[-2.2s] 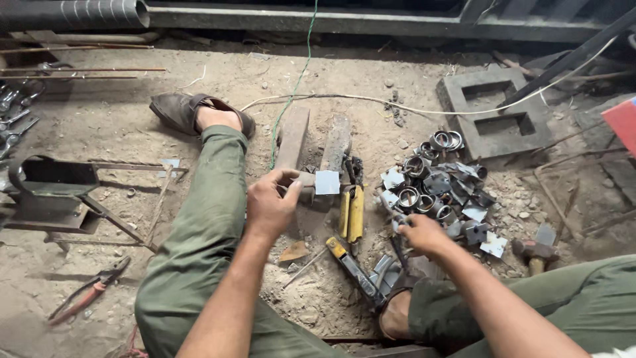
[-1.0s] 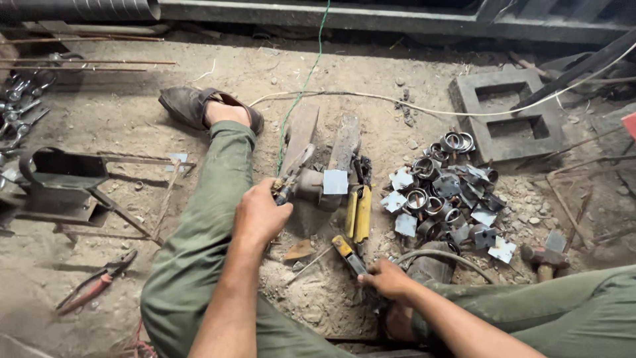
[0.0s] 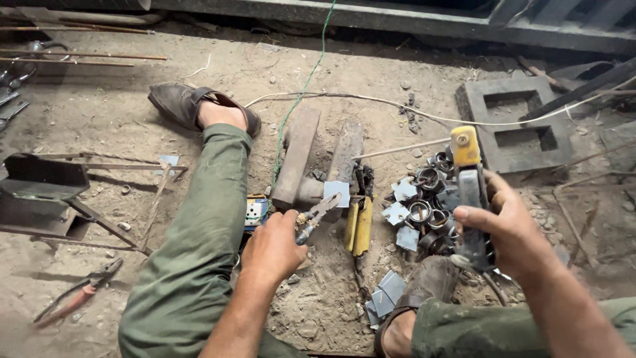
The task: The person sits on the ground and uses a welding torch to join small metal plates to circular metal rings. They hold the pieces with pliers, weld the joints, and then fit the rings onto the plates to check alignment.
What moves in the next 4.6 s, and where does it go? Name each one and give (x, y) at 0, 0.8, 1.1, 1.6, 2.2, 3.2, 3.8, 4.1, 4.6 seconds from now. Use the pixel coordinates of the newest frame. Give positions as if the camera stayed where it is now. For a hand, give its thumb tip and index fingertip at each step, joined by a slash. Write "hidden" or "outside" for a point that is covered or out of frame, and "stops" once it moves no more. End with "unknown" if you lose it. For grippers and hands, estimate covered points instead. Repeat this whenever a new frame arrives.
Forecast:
yellow and black welding electrode holder: (470, 189) (426, 199) (418, 200) (413, 197) (412, 199) stops
right hand: (460, 210)/(462, 176) (406, 223)/(425, 207) (397, 226)/(419, 206) (392, 222)/(410, 194) (390, 226)/(407, 203) (390, 226)/(407, 194) (391, 228)/(406, 201) (395, 227)/(410, 203) (390, 230)/(404, 200)

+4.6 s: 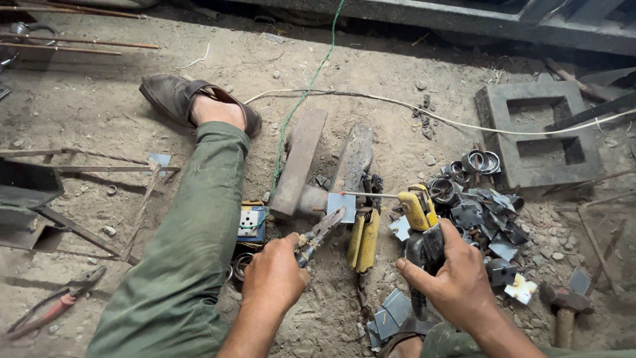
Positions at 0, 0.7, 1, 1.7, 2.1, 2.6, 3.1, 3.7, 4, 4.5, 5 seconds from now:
dark-handled pliers: (315, 238) (314, 236) (314, 236) (314, 237) (314, 237) (316, 240) (316, 239) (315, 238) (316, 241) (314, 257) (319, 257)
yellow and black welding electrode holder: (422, 234) (441, 230) (428, 237) (425, 237) (453, 233) (443, 278) (434, 276) (454, 274) (458, 276) (435, 286) (413, 286)
left hand: (297, 269)/(296, 247) (298, 266)/(295, 241) (297, 267)/(296, 243) (293, 264)/(295, 245) (303, 270)/(294, 244) (305, 274)/(297, 237) (306, 274)/(299, 243) (300, 266)/(298, 228) (305, 271)/(298, 238) (314, 293)/(292, 249) (317, 291)/(298, 255)
right hand: (399, 262)/(416, 228) (413, 255)/(440, 229) (400, 260)/(425, 235) (400, 265)/(418, 231) (420, 259)/(447, 239) (413, 295)/(439, 273) (403, 293)/(428, 272) (419, 285)/(445, 262) (423, 290)/(449, 264) (401, 301)/(426, 280) (384, 300)/(407, 264)

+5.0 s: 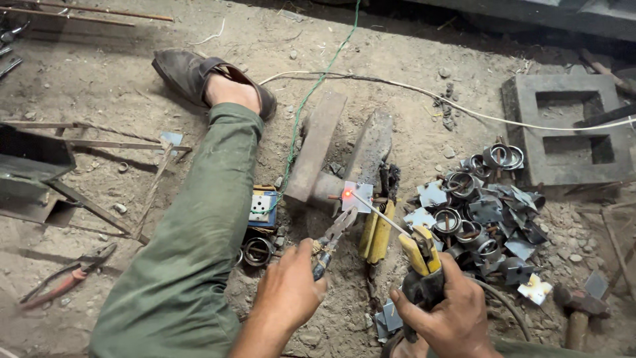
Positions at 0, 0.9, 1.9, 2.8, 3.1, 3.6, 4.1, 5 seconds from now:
yellow and black welding electrode holder: (424, 278) (418, 278) (447, 278) (430, 297) (426, 296) (444, 296) (431, 297) (458, 304)
left hand: (325, 278)/(306, 242) (315, 281)/(303, 258) stops
right hand: (394, 291)/(419, 256) (390, 292)/(412, 255) (412, 290)/(440, 250) (402, 309)/(420, 277) (405, 310)/(418, 278) (415, 306)/(433, 271) (403, 305)/(423, 273) (426, 312)/(447, 271)

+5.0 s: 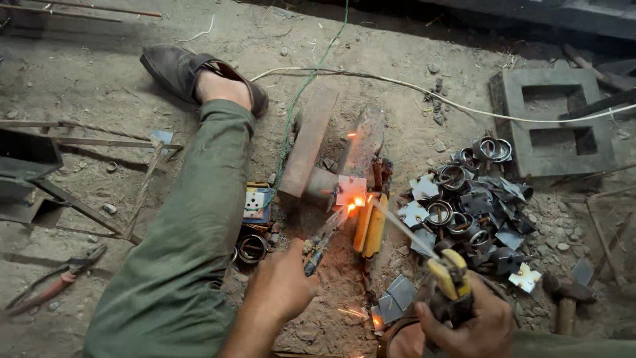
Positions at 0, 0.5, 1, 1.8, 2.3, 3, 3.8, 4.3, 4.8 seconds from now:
dark-handled pliers: (317, 246) (302, 202) (296, 192) (328, 225) (382, 271) (377, 240) (460, 237) (463, 233) (464, 228)
yellow and black welding electrode holder: (452, 294) (387, 282) (361, 284) (357, 290) stops
square metal plate on ring: (351, 191) (351, 191) (351, 191) (351, 191) (351, 191) (351, 191) (498, 194) (496, 201) hidden
left hand: (314, 276)/(297, 254) (299, 238)/(292, 207) (298, 225)/(284, 189) (338, 243)/(343, 237) (343, 235)/(328, 213) (279, 182)/(277, 172) (278, 179)/(278, 170) (274, 177)/(274, 170) (244, 168)/(236, 151)
right hand: (422, 303)/(442, 262) (385, 296)/(389, 278) (351, 290)/(363, 272) (363, 255)/(349, 251) (402, 271)/(390, 268) (372, 262)/(375, 242) (450, 228)/(454, 228) (460, 227)/(453, 226) (439, 230)/(439, 227)

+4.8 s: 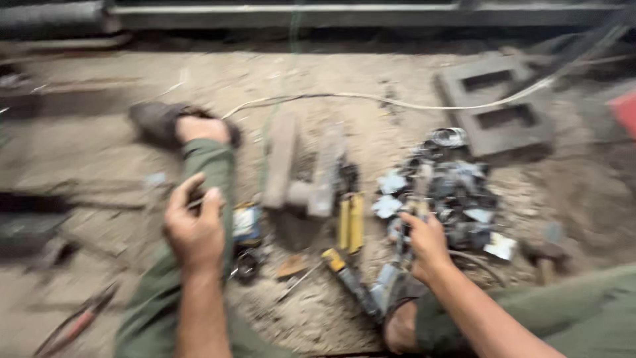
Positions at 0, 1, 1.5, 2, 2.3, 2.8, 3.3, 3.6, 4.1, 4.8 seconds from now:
dark-handled pliers: (419, 209) (295, 331) stops
metal ring with cross pin: (245, 266) (245, 266) (251, 269) (307, 203) (309, 198) (311, 198) (329, 186) (325, 186) (311, 188) (312, 192)
left hand: (213, 192)/(204, 178) (185, 193)/(179, 182) (190, 188)/(188, 179) (281, 213)/(268, 191) (295, 214)/(283, 191) (290, 208)/(284, 193) (308, 206)/(293, 167) (302, 195)/(292, 168) (291, 190)/(289, 186) (297, 203)/(292, 191)
right hand: (404, 216)/(403, 214) (274, 292)/(275, 274) (267, 268)/(271, 266) (333, 203)/(333, 204) (334, 199)/(334, 199) (335, 199)/(335, 199) (348, 177)/(335, 175) (347, 176)/(334, 176) (336, 191)/(332, 193) (335, 191)/(333, 192)

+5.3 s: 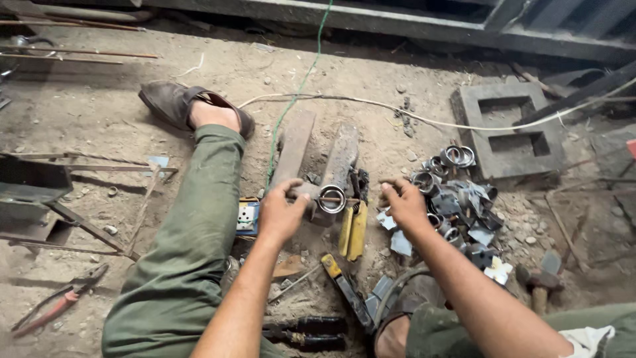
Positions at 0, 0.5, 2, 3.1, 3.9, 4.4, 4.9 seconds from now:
square metal plate: hidden hidden (360, 231) (330, 198) stops
left hand: (306, 196)/(300, 182) (304, 189)/(300, 179) (349, 234)/(347, 234) (325, 218)/(316, 181) (324, 215)/(317, 180) stops
right hand: (381, 186)/(378, 182) (387, 270)/(387, 267) (367, 218)/(368, 223) (339, 216)/(337, 184) (337, 216)/(339, 179) stops

